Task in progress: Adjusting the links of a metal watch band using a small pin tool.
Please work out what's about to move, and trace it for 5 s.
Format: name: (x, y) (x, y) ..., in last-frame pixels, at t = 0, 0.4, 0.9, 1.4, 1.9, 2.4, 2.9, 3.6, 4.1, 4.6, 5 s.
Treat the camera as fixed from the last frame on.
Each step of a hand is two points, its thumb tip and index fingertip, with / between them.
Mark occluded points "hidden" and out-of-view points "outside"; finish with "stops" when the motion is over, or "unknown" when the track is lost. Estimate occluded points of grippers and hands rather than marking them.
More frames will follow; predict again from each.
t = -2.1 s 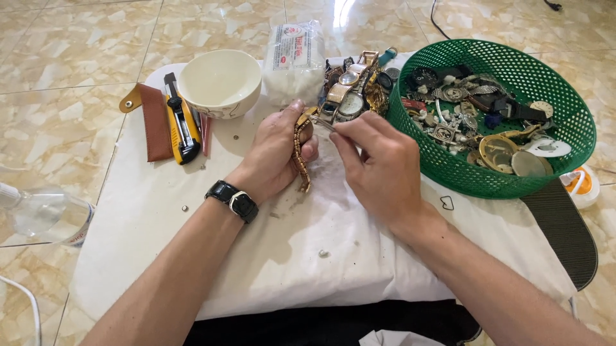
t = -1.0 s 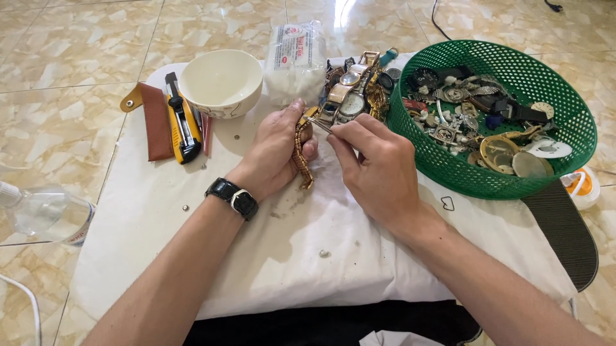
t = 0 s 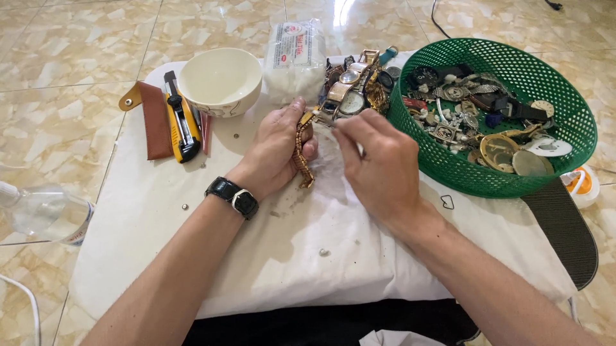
gold metal-band wristwatch: (300, 133) (301, 133) (302, 133) (303, 131) (300, 130) (302, 133) (300, 132) (307, 132) (310, 134) (312, 143) (308, 134)
metal tweezers: (333, 127) (331, 131) (339, 123) (339, 121) (335, 123) (335, 122) (335, 125) (340, 121) (347, 118) (348, 119) (332, 129)
left hand: (297, 94)/(307, 115) (295, 95)/(307, 115) (295, 92)/(308, 112) (301, 89)/(298, 103) (292, 86)/(301, 107) (292, 99)/(312, 108) (295, 103)/(307, 116) (304, 92)/(319, 115) (318, 108)/(326, 108) (322, 107)/(321, 93) (292, 97)/(299, 111)
right hand: (332, 129)/(331, 131) (331, 133)/(329, 134) (339, 126)/(340, 125) (340, 124)/(338, 124) (334, 126)/(334, 126) (336, 123)/(334, 125) (332, 129)/(333, 131) (339, 124)/(339, 123) (347, 120)/(346, 120) (346, 120)/(346, 120) (334, 131)/(333, 130)

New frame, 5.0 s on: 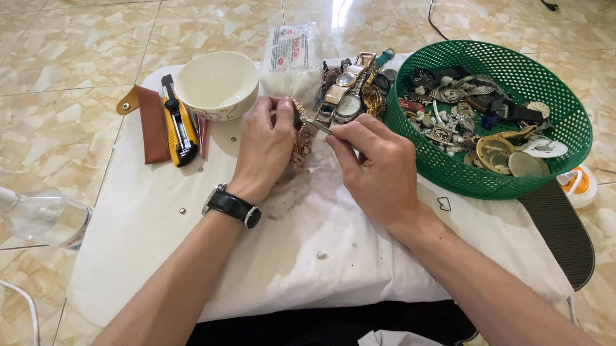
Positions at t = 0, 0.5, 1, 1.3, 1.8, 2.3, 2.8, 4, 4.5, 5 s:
gold metal-band wristwatch: (304, 136) (315, 137) (301, 135) (298, 135) (304, 134) (307, 131) (309, 130) (317, 129) (313, 130) (315, 140)
metal tweezers: (328, 131) (341, 121) (341, 122) (345, 119) (348, 115) (345, 120) (344, 119) (347, 116) (352, 115) (343, 120)
left hand: (288, 100)/(295, 113) (314, 114)/(318, 107) (276, 87)/(313, 108) (311, 103)/(315, 104) (320, 105)/(300, 105) (298, 109)/(283, 104) (301, 108)/(286, 107) (296, 115)/(318, 91) (303, 90)/(319, 112) (317, 105)/(319, 135)
right hand: (330, 133)/(329, 133) (339, 122)/(340, 120) (337, 123)/(341, 124) (342, 119)/(343, 121) (344, 119)/(346, 118) (343, 121)/(345, 121) (340, 123)/(344, 122) (342, 120)/(345, 119) (348, 117)/(349, 117) (340, 123)/(343, 124)

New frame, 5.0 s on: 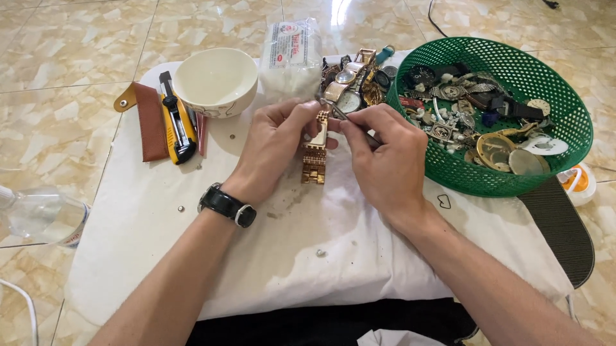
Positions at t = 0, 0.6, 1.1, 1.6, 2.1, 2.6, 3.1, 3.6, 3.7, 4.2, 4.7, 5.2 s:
gold metal-band wristwatch: (317, 137) (324, 121) (323, 119) (325, 122) (325, 122) (325, 121) (310, 112) (311, 129) stops
left hand: (318, 102)/(320, 133) (337, 133)/(325, 89) (337, 127)/(321, 88) (332, 130)/(317, 92) (332, 130)/(316, 93) (328, 128)/(319, 91) (315, 106)/(315, 75) (317, 110)/(312, 90) (318, 109)/(318, 101) (305, 105)/(311, 105) (312, 111)/(310, 107) (303, 115)/(301, 105)

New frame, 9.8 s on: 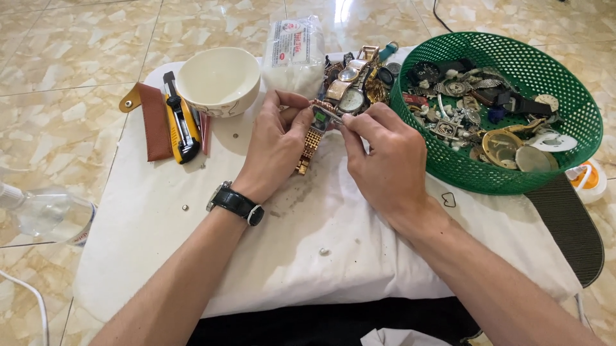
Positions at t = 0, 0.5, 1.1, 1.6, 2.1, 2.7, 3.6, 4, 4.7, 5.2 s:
left hand: (307, 112)/(306, 104) (307, 110)/(298, 94) (312, 112)/(306, 90) (319, 116)/(311, 92) (323, 119)/(317, 96) (321, 120)/(317, 96) (314, 115)/(309, 92) (317, 116)/(311, 92) (312, 110)/(304, 87) (319, 116)/(310, 93)

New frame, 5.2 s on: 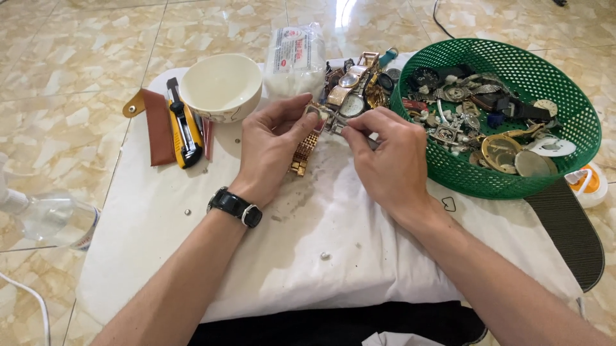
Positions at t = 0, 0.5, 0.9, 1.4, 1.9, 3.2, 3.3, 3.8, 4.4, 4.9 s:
metal tweezers: (344, 124) (341, 121) (342, 121) (342, 122) (341, 123) (339, 126) (335, 132) (332, 138) (340, 129) (340, 129)
left hand: (320, 118)/(310, 96) (326, 120)/(306, 91) (321, 117)/(302, 91) (333, 139)/(306, 97) stops
right hand: (344, 129)/(344, 129) (341, 125)/(342, 124) (343, 125)/(343, 125) (342, 125)/(343, 124) (341, 129)/(340, 127) (340, 135)/(339, 135) (338, 138)/(337, 137) (335, 140)/(333, 141) (341, 138)/(338, 137) (340, 139)/(338, 137)

